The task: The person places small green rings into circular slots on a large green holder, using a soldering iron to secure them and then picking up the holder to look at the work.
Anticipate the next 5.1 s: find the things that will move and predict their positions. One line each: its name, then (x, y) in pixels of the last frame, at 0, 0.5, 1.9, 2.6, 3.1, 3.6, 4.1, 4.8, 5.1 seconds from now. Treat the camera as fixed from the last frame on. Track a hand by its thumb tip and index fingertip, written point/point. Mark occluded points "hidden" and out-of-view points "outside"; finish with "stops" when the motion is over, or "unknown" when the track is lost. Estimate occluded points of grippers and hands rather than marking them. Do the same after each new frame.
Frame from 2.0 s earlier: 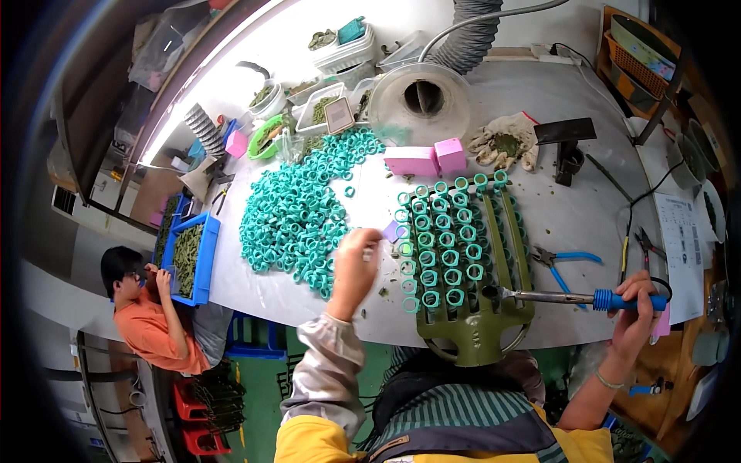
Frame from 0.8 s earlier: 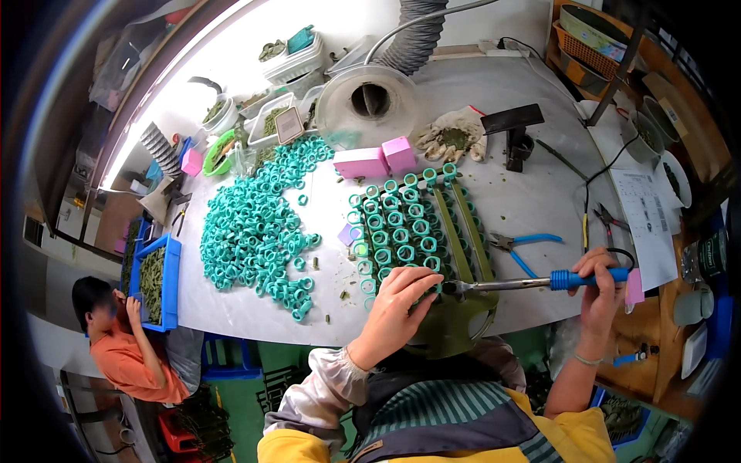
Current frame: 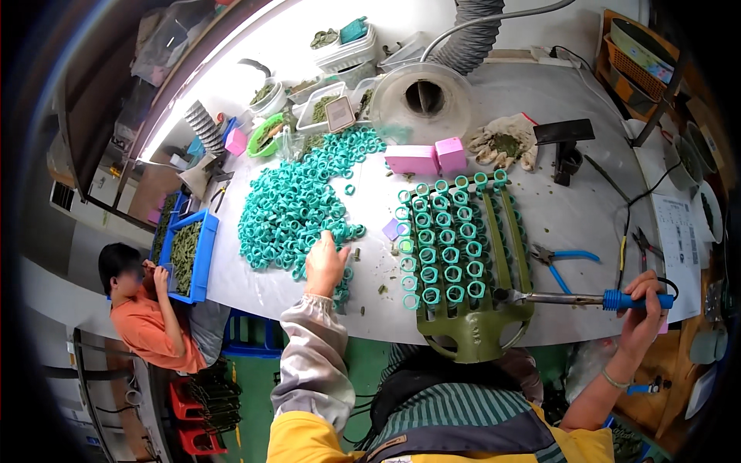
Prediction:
blue-handled soldering iron: (604, 300) (611, 286) (601, 255) (575, 230) (592, 246) (592, 248) (571, 237) (595, 261) (595, 260)
small green ring: hidden hidden (393, 210) (483, 194) stops
small green ring: hidden hidden hidden hidden (348, 183) (423, 194) (491, 211) stops
left hand: (342, 250)/(332, 241) (357, 230)/(350, 220) (396, 221)/(399, 205) (475, 206)/(482, 190) (354, 192)/(346, 185) (423, 208)/(428, 189) (484, 224)/(492, 206) (353, 224)/(344, 222) (355, 218)/(349, 216)
right hand: (649, 291)/(636, 300) (657, 282)/(645, 288) (648, 254)/(634, 260) (616, 235)/(603, 237) (637, 245)/(624, 251) (635, 248)/(621, 252) (613, 241)/(600, 243) (640, 259)/(626, 266) (641, 260)/(628, 266)

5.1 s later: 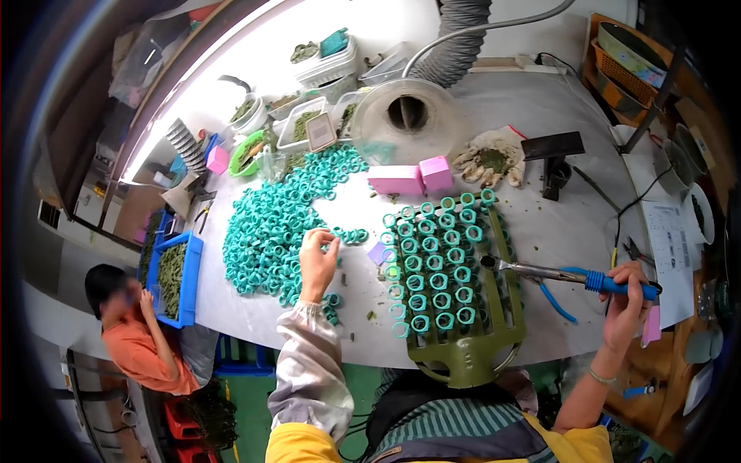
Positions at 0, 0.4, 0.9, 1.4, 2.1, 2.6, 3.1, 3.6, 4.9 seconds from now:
blue-handled soldering iron: (586, 279) (581, 279) (587, 284) (590, 291) (575, 289) (596, 298) (601, 303) (581, 302) (599, 319)
small green ring: (325, 245) (480, 254) stops
small green ring: hidden hidden hidden (343, 237) (489, 274) (483, 272) stops
small green ring: hidden hidden hidden hidden hidden hidden (408, 248) (491, 294) (487, 291)
left hand: (339, 242)/(333, 239) (472, 265)/(479, 246) (478, 265)/(487, 248) (346, 247)/(347, 230) (481, 283)/(492, 264) (370, 227)/(374, 211) (405, 260)/(409, 241) (483, 302)/(494, 287) (482, 326)/(495, 308)
right hand: (633, 277)/(619, 283) (626, 277)/(611, 281) (631, 280)/(617, 287) (635, 286)/(622, 294) (619, 285)/(605, 290) (639, 293)/(627, 301) (646, 299)/(633, 305) (624, 294)/(611, 302) (644, 311)/(631, 319)

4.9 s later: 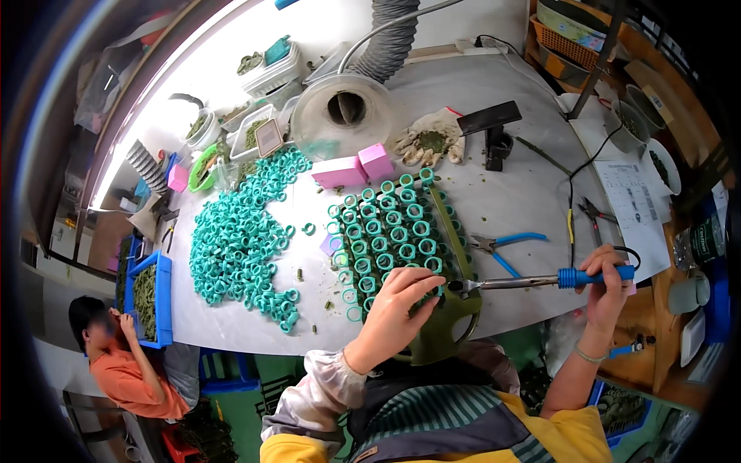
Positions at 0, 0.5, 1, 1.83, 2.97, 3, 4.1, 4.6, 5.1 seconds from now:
blue-handled soldering iron: (558, 278) (571, 278) (579, 263) (575, 238) (539, 214) (532, 212) (564, 226) (564, 226) (544, 224)
small green ring: hidden hidden hidden (306, 229) (420, 193) (418, 194) (426, 189) stops
small green ring: hidden hidden hidden hidden hidden hidden hidden (272, 226) (423, 205)
left hand: (435, 301)/(444, 280) (443, 298)/(452, 276) (296, 293)/(298, 279) (314, 240)/(315, 238) (410, 206)/(414, 188) (417, 203)/(421, 185) (271, 225)/(266, 231) (282, 225)/(272, 230) (422, 216)/(428, 199)
right hand: (607, 263)/(595, 273) (616, 262)/(606, 273) (624, 251)/(614, 262) (624, 233)/(610, 239) (584, 210)/(570, 215) (578, 208)/(564, 213) (610, 220)/(596, 226) (611, 222)/(598, 226) (590, 219)/(576, 223)

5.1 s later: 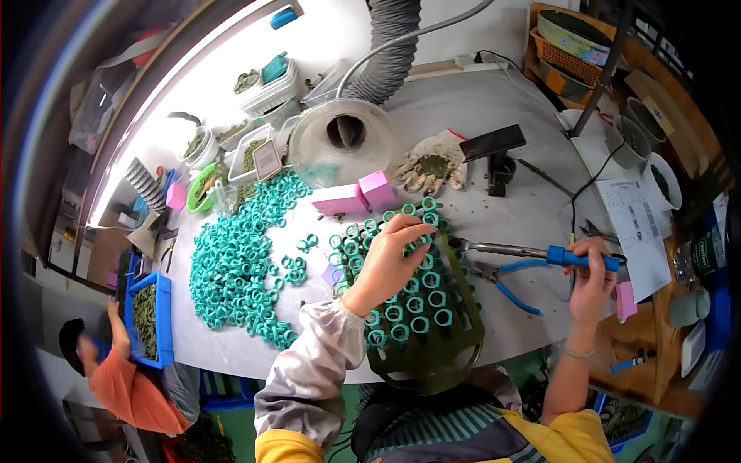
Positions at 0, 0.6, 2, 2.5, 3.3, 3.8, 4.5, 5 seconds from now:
blue-handled soldering iron: (548, 255) (559, 261) (551, 271) (564, 278) (551, 281) (573, 289) (578, 294) (575, 296)
small green ring: (427, 237) (443, 235) stops
small green ring: hidden hidden hidden (308, 231) (454, 273) stops
small green ring: hidden hidden hidden hidden hidden hidden (309, 262) (454, 291)
left hand: (426, 248)/(432, 231) (436, 237)/(440, 219) (440, 264)/(448, 247) (315, 234)/(305, 226) (452, 282)/(460, 264) (327, 238)/(326, 230) (311, 266)/(305, 260) (451, 301)/(459, 280)
right hand: (594, 249)/(579, 252) (605, 253)/(591, 263) (593, 266)/(579, 272) (612, 270)/(599, 278) (595, 272)/(582, 279) (618, 279)/(607, 288) stops

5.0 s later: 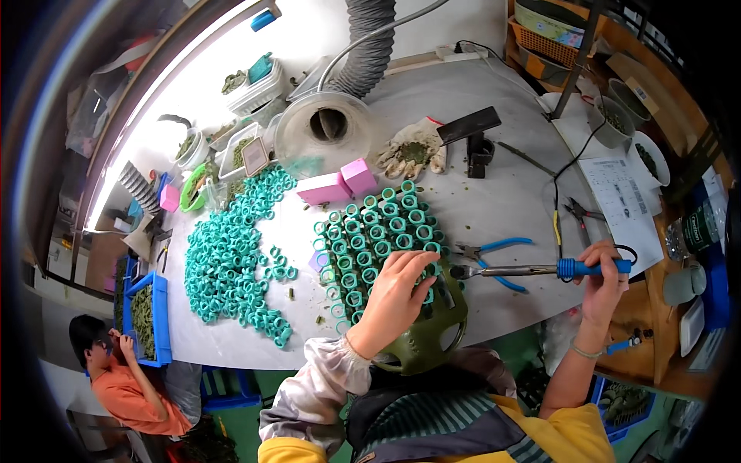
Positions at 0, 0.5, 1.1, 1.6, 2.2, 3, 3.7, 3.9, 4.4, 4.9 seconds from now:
blue-handled soldering iron: (558, 269) (560, 270) (565, 276) (566, 282) (572, 266) (512, 116) (477, 124) (477, 124) (477, 124) hidden
large olive-green ring holder: (394, 278) (394, 278) (394, 278) (394, 278) (394, 278) (402, 280) (372, 254) (385, 227) (356, 218) (303, 206)
small green ring: (401, 303) (401, 303) (401, 303) hidden hidden (417, 301) (400, 306) (426, 279) hidden hidden
small green ring: (390, 208) (390, 208) (390, 208) (390, 208) (390, 208) (393, 210) (367, 166) (378, 130) hidden hidden
small green ring: (397, 225) (397, 225) (397, 225) (397, 225) (397, 225) (402, 223) (381, 192) (396, 154) hidden hidden
small green ring: (404, 241) (404, 241) (404, 241) (404, 241) (404, 241) (411, 240) (392, 219) (411, 182) hidden hidden
small green ring: (411, 258) (411, 258) (411, 258) (411, 258) (411, 258) (423, 257) (411, 244) (432, 208) hidden hidden
small green ring: (417, 276) (417, 276) (417, 276) (417, 276) (422, 276) (428, 275) (416, 273) (445, 237) hidden hidden
small green ring: (426, 295) (426, 295) (426, 295) (426, 295) (432, 294) (438, 293) (427, 297) (459, 264) hidden hidden
small green ring: (409, 201) (409, 201) (409, 201) (409, 201) (409, 201) (411, 201) (392, 155) (405, 113) hidden hidden
small green ring: (417, 216) (417, 216) (417, 216) (417, 216) (417, 216) (420, 215) (404, 182) (424, 139) hidden hidden
small green ring: (424, 233) (424, 233) (424, 233) (424, 233) (424, 233) (430, 232) (416, 209) (441, 165) hidden hidden
small green ring: (432, 248) (432, 248) (432, 248) (432, 248) (432, 248) (438, 249) (424, 238) (453, 195) hidden hidden
small green ring: (434, 269) (446, 267) (439, 266) (439, 266) (439, 266) (448, 267) (435, 265) (467, 224) hidden hidden
small green ring: hidden hidden (277, 274) (416, 293) (453, 286) (459, 284) (446, 290) (483, 253) hidden hidden
left hand: (432, 279)/(438, 256) (443, 281)/(451, 262) (284, 276)/(277, 279) (412, 304)/(422, 282) (448, 295)/(457, 276) (391, 359)/(391, 329) (363, 358)/(369, 329) (382, 342)/(384, 311) (289, 252)/(316, 237) (289, 238)/(322, 215)
right hand: (605, 255)/(592, 263) (605, 258)/(596, 266) (611, 260)/(600, 272) (613, 268)/(600, 276) (616, 251)/(603, 259) (542, 98)/(531, 108) (511, 282)/(494, 265) (464, 308)/(464, 279) (473, 313)/(470, 285) (442, 284)/(408, 262)

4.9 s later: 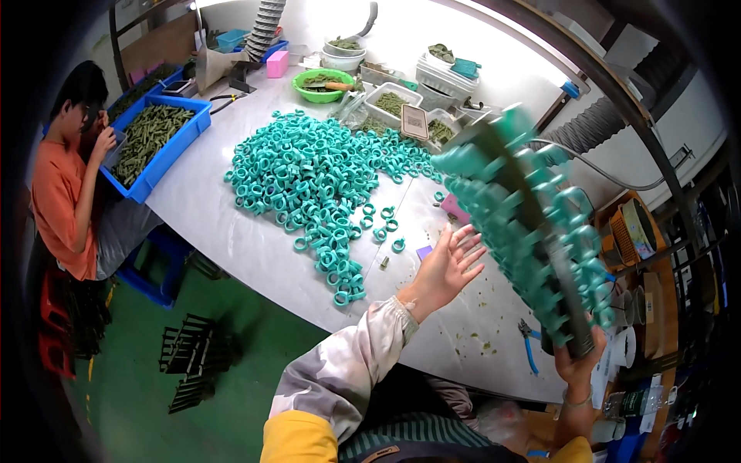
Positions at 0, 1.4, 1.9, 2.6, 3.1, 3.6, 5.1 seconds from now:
large olive-green ring holder: (530, 231) (567, 215) (542, 216) (551, 215) (557, 210) (543, 233) (590, 380)
left hand: (446, 224)/(471, 229) (481, 248)/(497, 243) (468, 214)/(489, 210) (488, 241)/(487, 222) (485, 241)/(486, 226) (442, 244)/(444, 227) (495, 367)/(511, 359)
right hand: (556, 339)/(572, 316) (600, 327)/(613, 302) (575, 337)/(597, 309) (575, 333)/(600, 310) (579, 337)/(600, 313) (548, 353)/(586, 341) (646, 402)/(651, 388)

